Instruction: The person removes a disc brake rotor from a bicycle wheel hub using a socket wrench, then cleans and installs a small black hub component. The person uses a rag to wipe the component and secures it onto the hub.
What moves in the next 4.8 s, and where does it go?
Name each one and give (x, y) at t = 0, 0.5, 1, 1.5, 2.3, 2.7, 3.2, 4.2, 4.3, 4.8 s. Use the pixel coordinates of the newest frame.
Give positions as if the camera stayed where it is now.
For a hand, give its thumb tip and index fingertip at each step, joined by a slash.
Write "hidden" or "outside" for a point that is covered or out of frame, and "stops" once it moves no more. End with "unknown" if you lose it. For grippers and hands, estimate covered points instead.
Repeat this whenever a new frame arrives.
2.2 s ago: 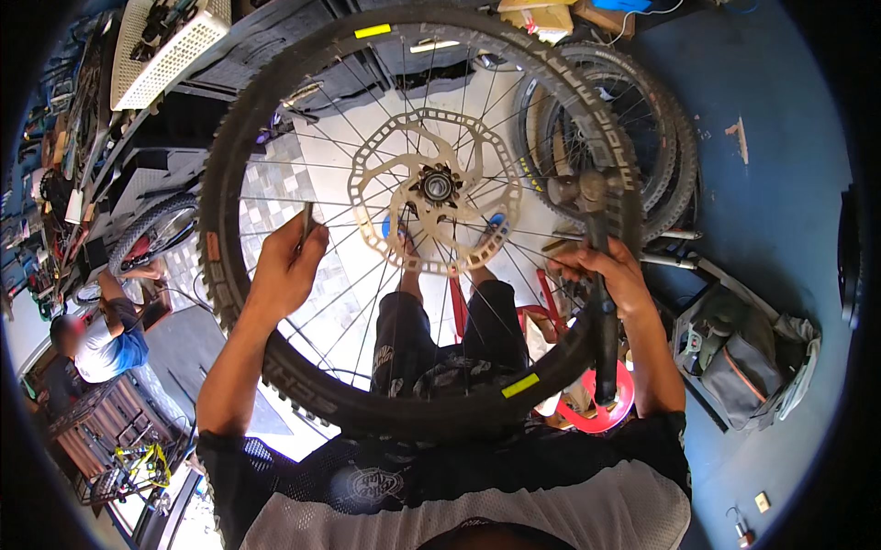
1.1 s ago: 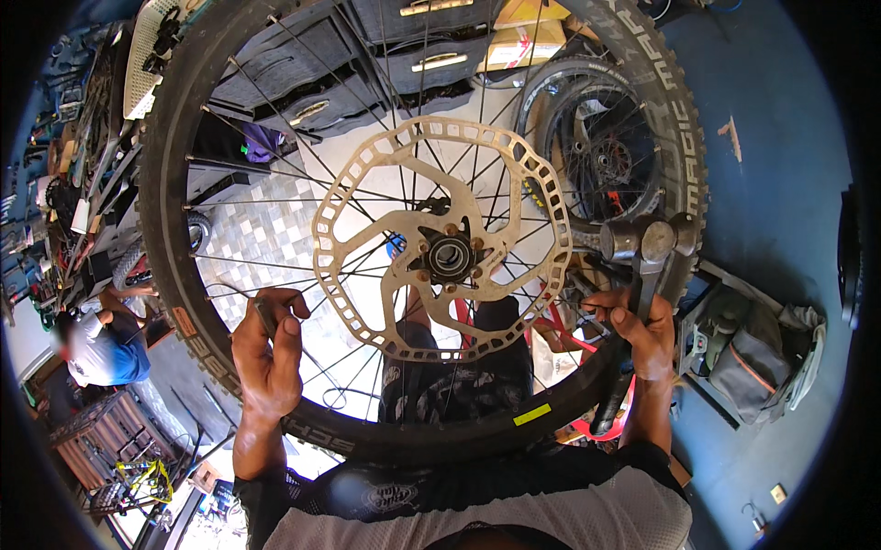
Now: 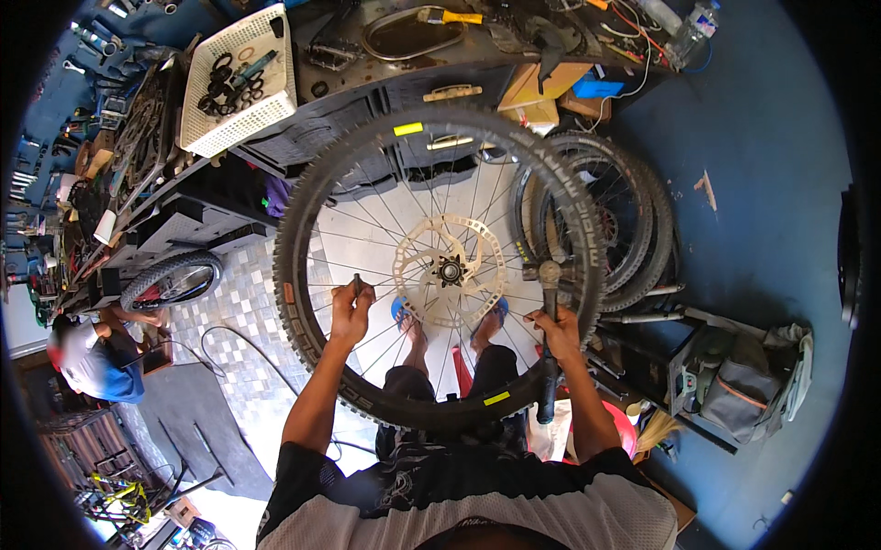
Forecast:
bicycle wheel with disc rotor: (446, 269) (462, 243) (461, 230) (468, 222) (473, 220) (470, 219) (471, 219) (462, 224) stops
hammer with black handle: (549, 323) (549, 286) (567, 242) (584, 245) (576, 235) (559, 228) (557, 226) (503, 234) (504, 229) (508, 227)
short metal punch: (357, 285) (384, 252) (381, 226) (448, 206) (467, 222) (466, 223) (468, 223) (461, 224) stops
left hand: (368, 289)/(371, 297) (391, 254)/(395, 263) (383, 213)/(389, 219) (454, 215)/(454, 202) (471, 228)/(472, 213) (474, 225)/(472, 214) (474, 227)/(471, 213) (465, 232)/(465, 216) stops
right hand: (535, 314)/(530, 315) (538, 281)/(535, 285) (555, 239)/(552, 244) (571, 247)/(569, 252) (560, 241)/(559, 245) (547, 236)/(550, 242) (543, 236)/(545, 239) (505, 245)/(513, 235) (507, 240)/(516, 230) (510, 243)/(524, 240)

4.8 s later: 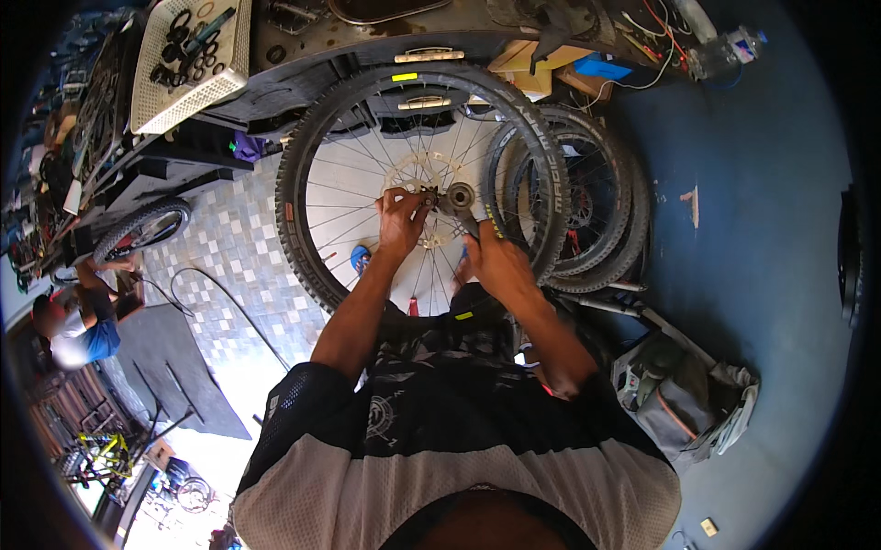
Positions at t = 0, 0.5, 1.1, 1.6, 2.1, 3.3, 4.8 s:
hammer with black handle: (468, 220) (512, 227) (511, 225) (508, 223) (503, 225) (474, 216) (513, 239)
short metal punch: (423, 201) (406, 186) (422, 199) stops
left hand: (427, 211)/(430, 196) (411, 193)/(412, 183) (426, 206)/(432, 193) (424, 208)/(431, 199) (421, 208)/(431, 199) (427, 208)/(431, 200) (423, 207)/(423, 194)
right hand: (467, 238)/(483, 235) (502, 240)/(517, 235) (502, 239)/(517, 237) (499, 239)/(514, 239) (496, 242)/(509, 241) (474, 246)/(488, 230) (504, 252)/(517, 255)

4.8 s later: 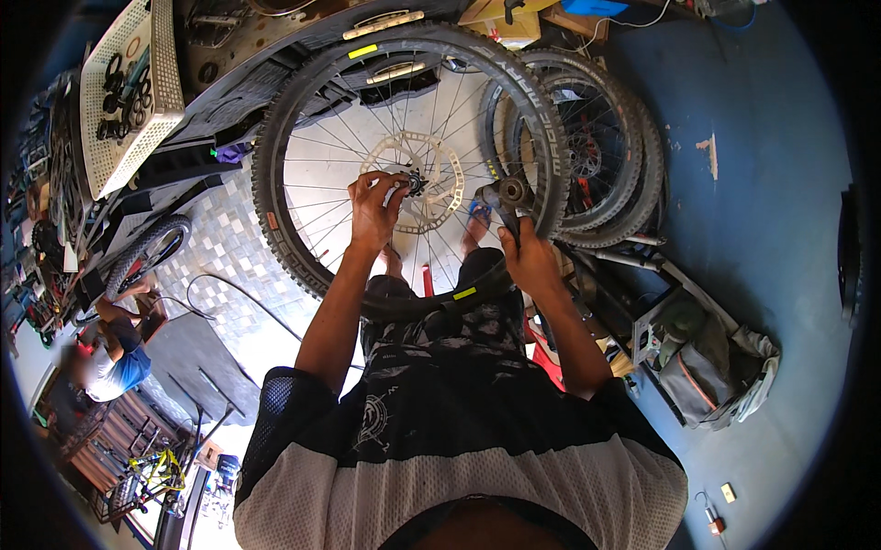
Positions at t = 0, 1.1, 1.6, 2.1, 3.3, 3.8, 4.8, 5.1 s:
hammer with black handle: (511, 214) (510, 221) (526, 234) (516, 233) (531, 242) (523, 254) (491, 242) (476, 218)
short metal punch: (402, 184) (397, 185) (276, 261) (309, 242) (412, 183) stops
left hand: (407, 191)/(405, 178) (404, 193)/(400, 185) (274, 264)/(283, 265) (304, 244)/(312, 234) (410, 189)/(417, 178) stops
right hand: (502, 231)/(518, 231) (503, 239)/(516, 235) (506, 237)/(512, 235) (497, 239)/(503, 236) (514, 252)/(517, 243) (505, 270)/(509, 258) (482, 264)/(495, 248) (465, 242)/(482, 221)

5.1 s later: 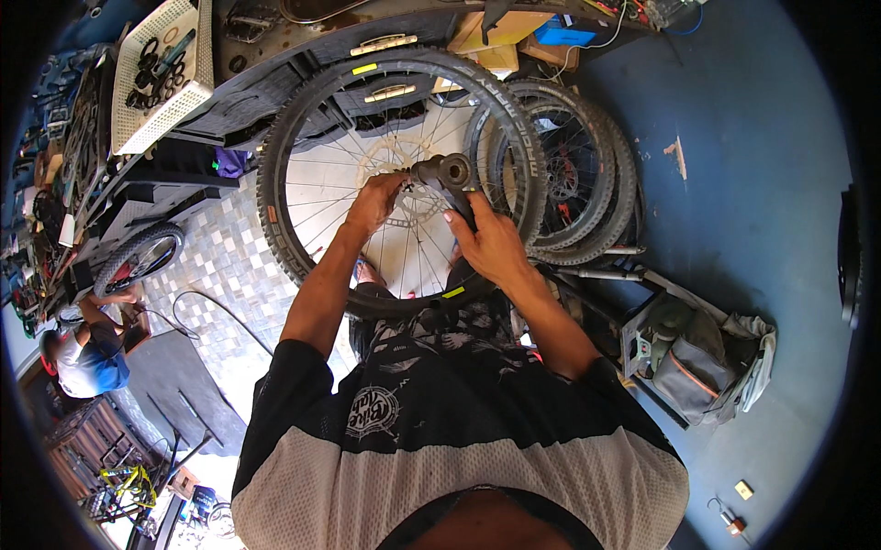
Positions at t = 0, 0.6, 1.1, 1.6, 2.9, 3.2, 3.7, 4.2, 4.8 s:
hammer with black handle: (458, 197) (446, 198) (432, 197) (456, 186) (496, 209) (493, 209) (460, 194) (432, 182) (463, 176)
right hand: (449, 216)/(464, 202) (443, 218)/(454, 206) (433, 214)/(448, 201) (454, 224)/(464, 202) (487, 222)/(503, 216) (485, 226)/(502, 225) (456, 212)/(472, 204) (435, 198)/(449, 184) (457, 194)/(475, 191)

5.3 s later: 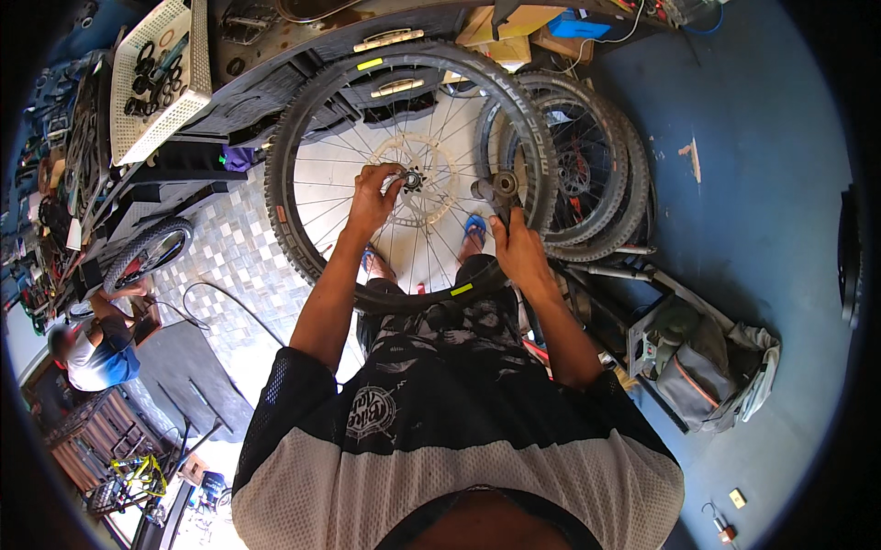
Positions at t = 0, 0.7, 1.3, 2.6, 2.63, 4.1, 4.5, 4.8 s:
hammer with black handle: (504, 203) (498, 201) (430, 197) (491, 204) (490, 204) (492, 200) (438, 203) (445, 190)
right hand: (494, 218)/(509, 216) (488, 219)/(506, 214) (431, 212)/(449, 204) (483, 219)/(499, 217) (483, 220)/(499, 219) (483, 215)/(499, 214) (436, 219)/(455, 205) (444, 208)/(462, 203)

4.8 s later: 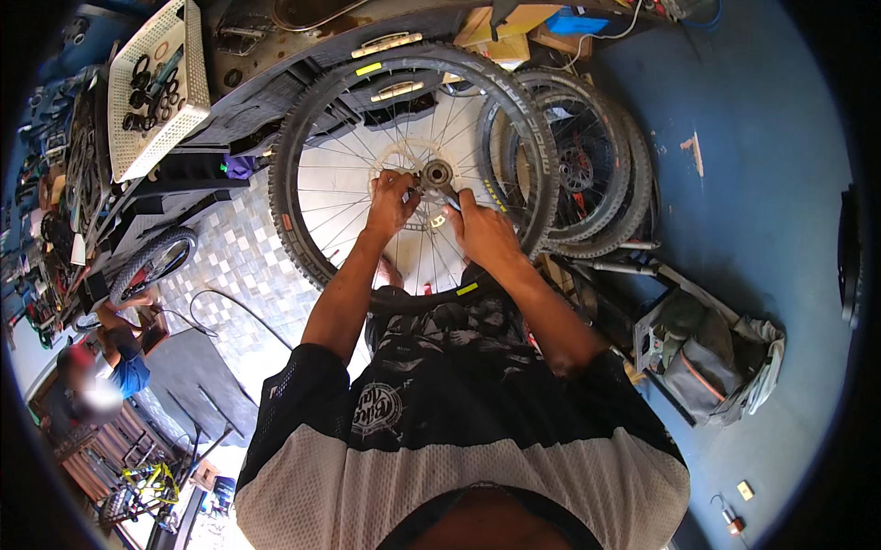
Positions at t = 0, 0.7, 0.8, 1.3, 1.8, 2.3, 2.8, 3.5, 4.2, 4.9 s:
hammer with black handle: (449, 194) (484, 195) (483, 196) (474, 194) (437, 208) (494, 197) (507, 222) (503, 219) (500, 225) (498, 230)
short metal punch: (410, 190) (410, 188) (409, 188) (409, 188) (406, 192) (372, 183) hidden hidden hidden hidden
left hand: (415, 197)/(415, 183) (415, 195)/(413, 183) (415, 196)/(413, 183) (414, 195)/(411, 183) (412, 196)/(411, 182) (384, 187)/(382, 178) (413, 215)/(412, 190) (412, 203)/(409, 190) (411, 211)/(406, 195) (393, 194)/(401, 185)
right hand: (449, 212)/(467, 207) (476, 211)/(495, 211) (477, 211)/(495, 212) (468, 211)/(487, 208) (434, 218)/(454, 206) (484, 213)/(500, 208) (500, 236)/(513, 235) (499, 236)/(512, 229) (495, 240)/(508, 238) (494, 246)/(506, 246)

